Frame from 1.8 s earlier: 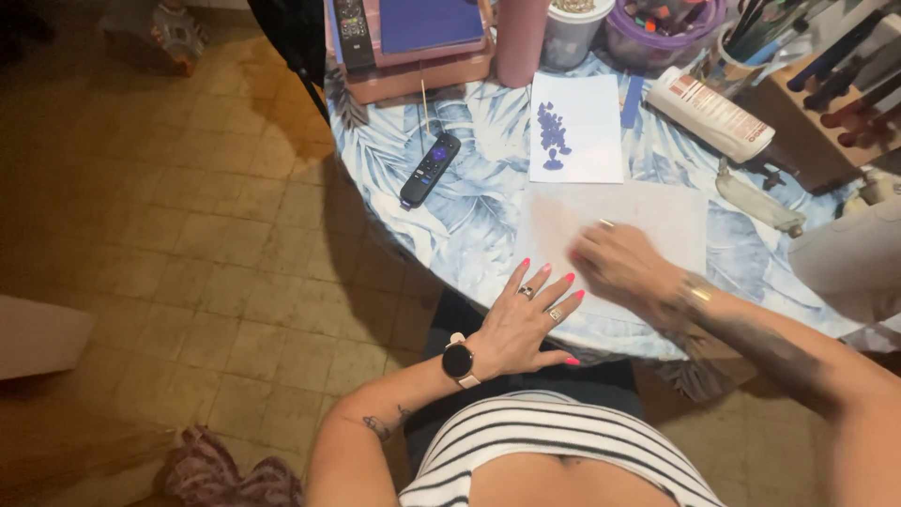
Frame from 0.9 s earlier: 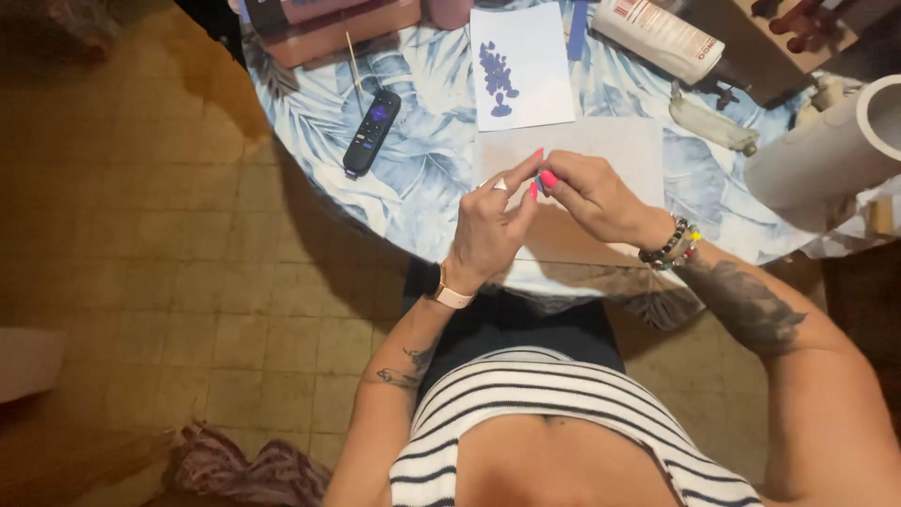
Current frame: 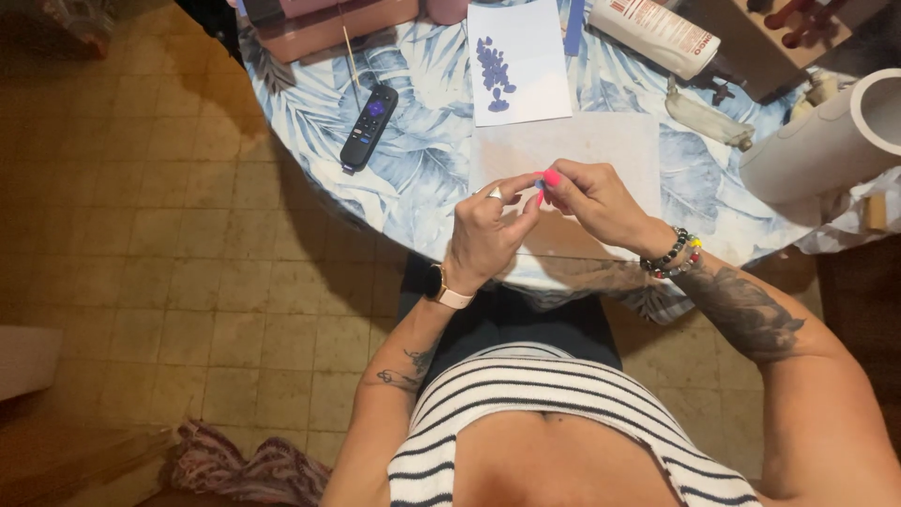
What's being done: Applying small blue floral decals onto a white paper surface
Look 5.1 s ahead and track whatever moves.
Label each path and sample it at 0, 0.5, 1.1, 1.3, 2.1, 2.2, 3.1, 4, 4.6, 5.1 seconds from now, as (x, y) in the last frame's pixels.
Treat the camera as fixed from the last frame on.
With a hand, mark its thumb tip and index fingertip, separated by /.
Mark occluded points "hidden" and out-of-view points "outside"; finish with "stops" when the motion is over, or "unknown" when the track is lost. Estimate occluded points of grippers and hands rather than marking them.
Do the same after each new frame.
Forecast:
small blue piece: (541, 184) hidden hidden hidden (513, 180) (519, 183) hidden (536, 205) hidden hidden
left hand: (537, 198)/(539, 177) (534, 257)/(523, 213) (529, 284)/(519, 225) (530, 281)/(517, 223) (513, 187)/(513, 167) (519, 197)/(515, 173) (536, 292)/(518, 221) (534, 215)/(538, 195) (530, 271)/(524, 228) (526, 285)/(523, 228)
right hand: (546, 174)/(551, 206) (583, 232)/(586, 226) (512, 196)/(515, 182) (620, 206)/(617, 211) (515, 175)/(524, 194) (521, 175)/(527, 196) (508, 191)/(529, 186) (540, 198)/(541, 217) (602, 240)/(608, 235) (551, 222)/(551, 216)

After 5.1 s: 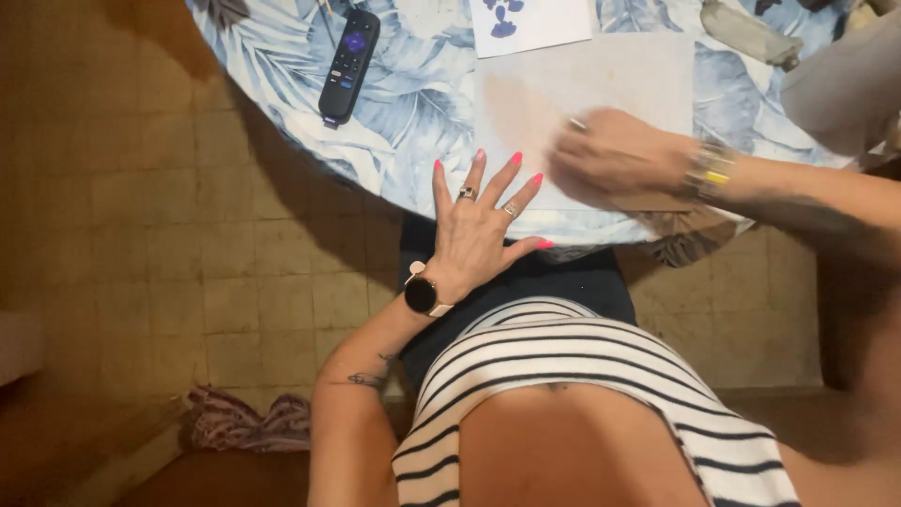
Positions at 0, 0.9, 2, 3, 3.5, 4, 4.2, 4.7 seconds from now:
left hand: (545, 243)/(541, 179) (552, 177)/(558, 152) (558, 233)/(553, 181) (564, 176)/(575, 138) (567, 174)/(575, 141) (547, 250)/(551, 204) (549, 251)/(550, 201) (559, 262)/(541, 196)
right hand: (569, 168)/(568, 160) (559, 154)/(555, 171) (544, 147)/(551, 141) (572, 152)/(568, 163) (568, 155)/(562, 173) (598, 191)/(611, 199) (494, 109)/(517, 121) (696, 156)/(709, 142)

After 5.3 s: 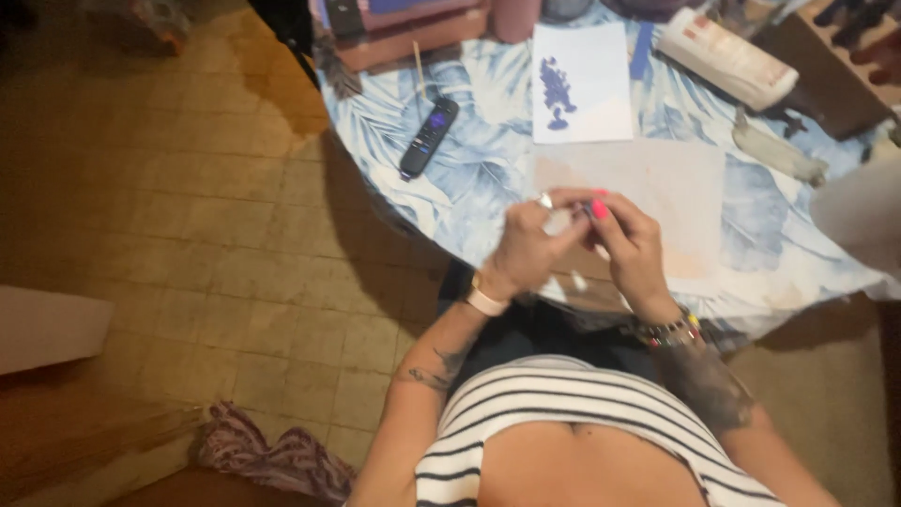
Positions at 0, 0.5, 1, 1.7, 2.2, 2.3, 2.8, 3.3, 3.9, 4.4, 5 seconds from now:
left hand: (588, 219)/(597, 199) (584, 211)/(592, 194) (582, 214)/(592, 197) (590, 222)/(594, 192) (596, 222)/(594, 206) (601, 226)/(599, 210) (580, 229)/(583, 216) (583, 232)/(588, 217) (559, 276)/(544, 253) (561, 299)/(552, 247) (589, 194)/(584, 199)
right hand: (595, 201)/(577, 210) (580, 196)/(567, 210) (598, 196)/(570, 203) (630, 200)/(578, 213) (626, 200)/(574, 215) (613, 201)/(573, 214) (588, 219)/(571, 226) (600, 220)/(571, 229) (580, 215)/(581, 220) (569, 242)/(581, 240) (580, 214)/(568, 225)

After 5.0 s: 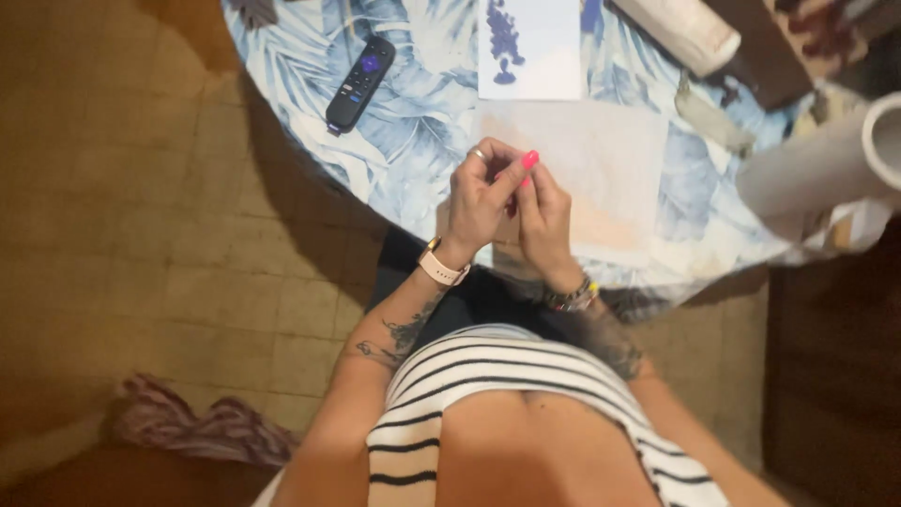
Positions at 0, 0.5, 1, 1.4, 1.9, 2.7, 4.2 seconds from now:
small blue piece: hidden (517, 173) (513, 183) hidden hidden (501, 206) hidden
left hand: (531, 158)/(526, 163) (501, 156)/(525, 174) (506, 187)/(521, 170) (481, 222)/(478, 201) (499, 277)/(493, 229) (493, 215)/(496, 195) (500, 247)/(495, 202)
right hand: (521, 179)/(509, 191) (530, 174)/(509, 181) (529, 184)/(510, 191) (496, 180)/(507, 193) (519, 222)/(513, 216) (505, 198)/(504, 216) (588, 180)/(602, 178)

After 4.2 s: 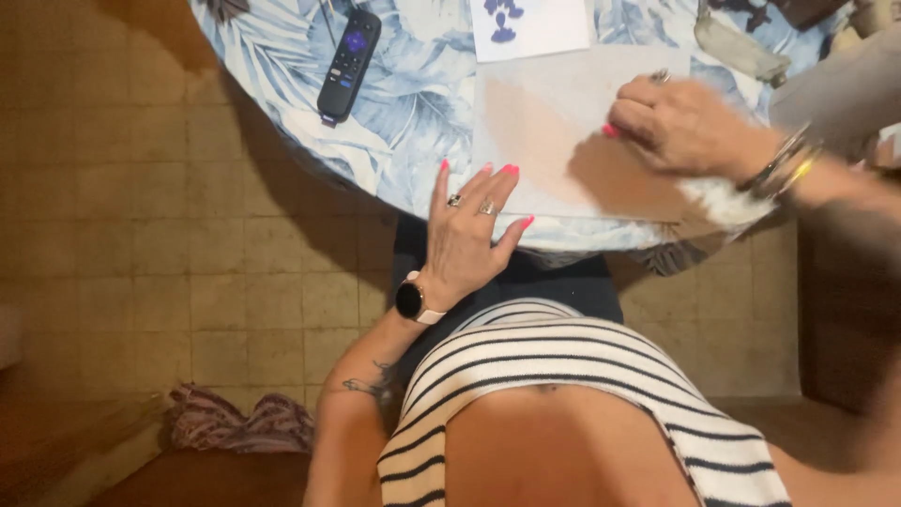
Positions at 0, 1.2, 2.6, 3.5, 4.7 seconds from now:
small blue piece: hidden hidden (546, 183) hidden (558, 167)
left hand: (531, 222)/(520, 175) (530, 249)/(525, 208) (541, 195)/(544, 172) (514, 229)/(508, 200) (567, 184)/(564, 151)
right hand: (616, 134)/(631, 130) (491, 116)/(508, 119) (550, 171)/(544, 191) (497, 163)/(510, 152) (563, 159)/(547, 172)

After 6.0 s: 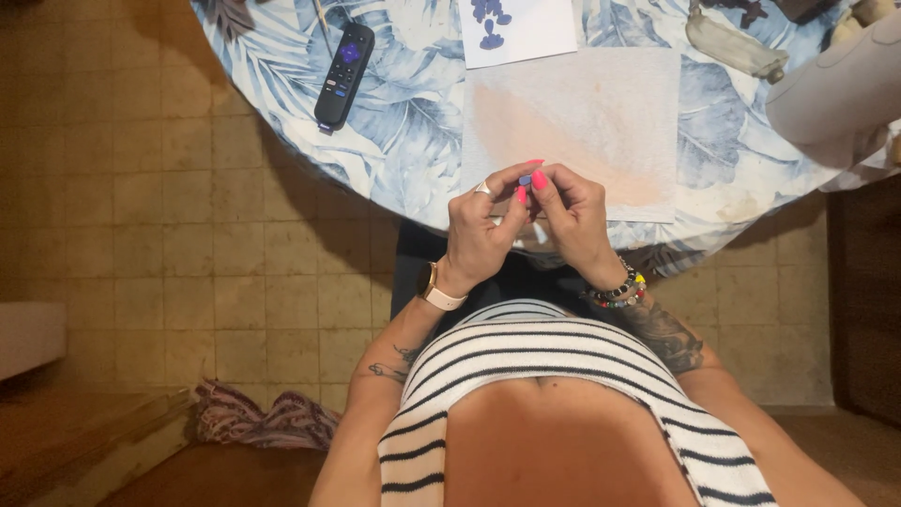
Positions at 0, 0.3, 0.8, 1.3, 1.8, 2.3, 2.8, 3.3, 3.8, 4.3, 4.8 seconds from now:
left hand: (522, 195)/(534, 165) (523, 193)/(533, 166) (520, 193)/(530, 162) (524, 205)/(530, 180) (519, 202)/(523, 186) (508, 242)/(506, 210) (506, 253)/(506, 212) (502, 254)/(504, 214) (506, 259)/(505, 212) (509, 264)/(506, 213) (541, 228)/(537, 185)
right hand: (534, 174)/(521, 192) (540, 171)/(520, 193) (526, 181)/(518, 197) (532, 181)/(533, 202) (532, 172)/(537, 201) (489, 132)/(511, 130) (586, 237)/(585, 221) (453, 116)/(478, 127) (525, 196)/(528, 187) (596, 203)/(610, 194) (554, 178)/(551, 188)

